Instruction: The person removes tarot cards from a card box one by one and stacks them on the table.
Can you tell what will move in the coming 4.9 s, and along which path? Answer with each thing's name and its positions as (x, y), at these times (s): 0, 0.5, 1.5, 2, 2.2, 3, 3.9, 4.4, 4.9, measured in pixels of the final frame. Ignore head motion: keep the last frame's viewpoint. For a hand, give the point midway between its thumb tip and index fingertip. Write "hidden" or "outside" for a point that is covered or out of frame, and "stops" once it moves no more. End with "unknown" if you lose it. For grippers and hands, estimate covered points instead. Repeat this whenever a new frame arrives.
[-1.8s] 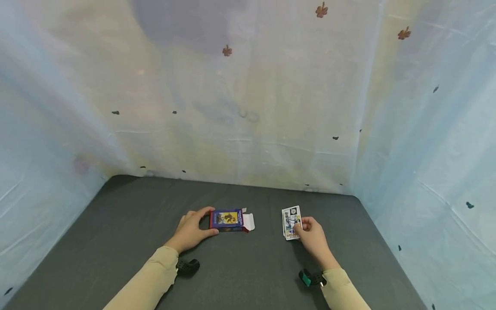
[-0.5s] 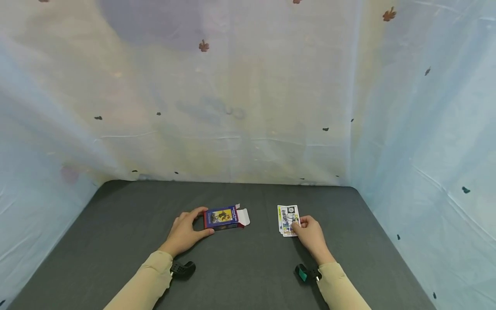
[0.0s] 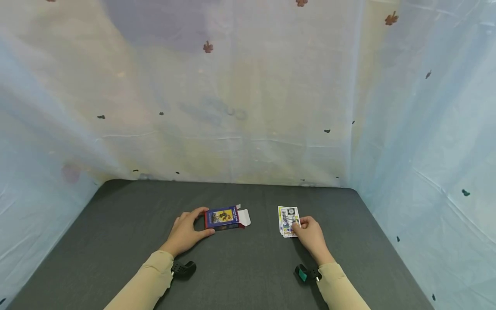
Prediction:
right hand: (294, 226) (294, 227) (295, 233) (295, 234) (294, 232) (293, 226) (271, 215) (247, 218) (238, 220)

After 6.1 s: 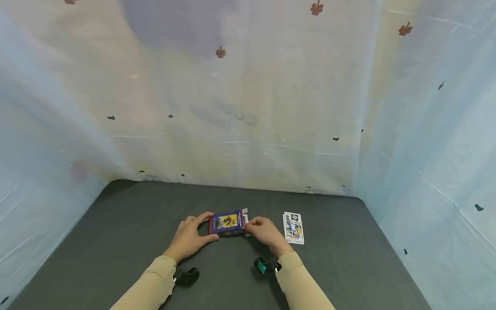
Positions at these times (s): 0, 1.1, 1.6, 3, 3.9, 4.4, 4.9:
yellow and green tarot card: hidden (249, 218) (249, 220) (255, 216) (267, 214) (270, 218) (270, 219)
right hand: (241, 228) (253, 222) (249, 225) (259, 220) (275, 216) (279, 220) (278, 219)

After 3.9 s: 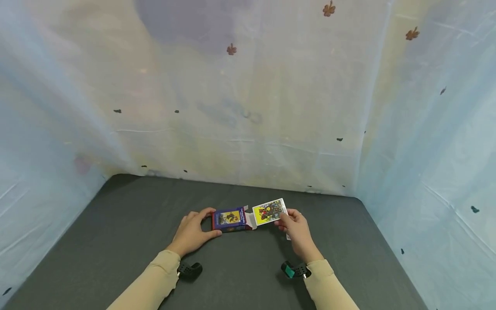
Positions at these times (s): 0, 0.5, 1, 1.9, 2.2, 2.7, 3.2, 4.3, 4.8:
yellow and green tarot card: (270, 212) (273, 216) (273, 217) (272, 225) (273, 226) (275, 224) (284, 221) (291, 214) (294, 217)
right hand: (278, 214) (281, 218) (281, 217) (280, 221) (280, 221) (282, 220) (291, 214) (300, 210) (300, 216)

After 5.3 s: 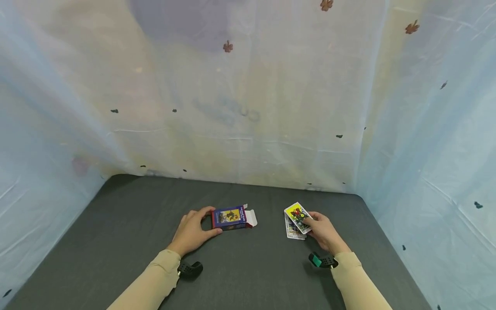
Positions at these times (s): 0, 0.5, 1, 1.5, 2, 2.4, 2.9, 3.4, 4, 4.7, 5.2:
yellow and green tarot card: (299, 218) (302, 216) (298, 219) (298, 221) (300, 221) (302, 225) (300, 228) (298, 228) (296, 228) (294, 224) (293, 224)
right hand: (301, 217) (303, 219) (301, 223) (301, 227) (302, 226) (306, 230) (303, 233) (299, 233) (299, 232) (295, 232) (296, 229)

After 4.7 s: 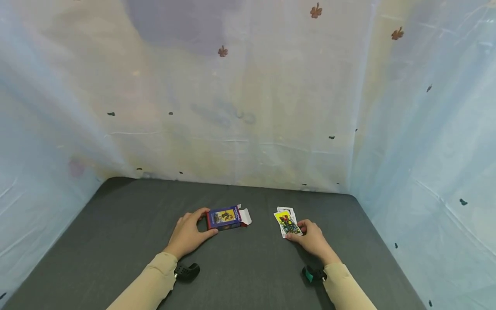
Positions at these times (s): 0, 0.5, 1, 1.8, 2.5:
right hand: (290, 232) (290, 228) (288, 223) (283, 211) (246, 213)

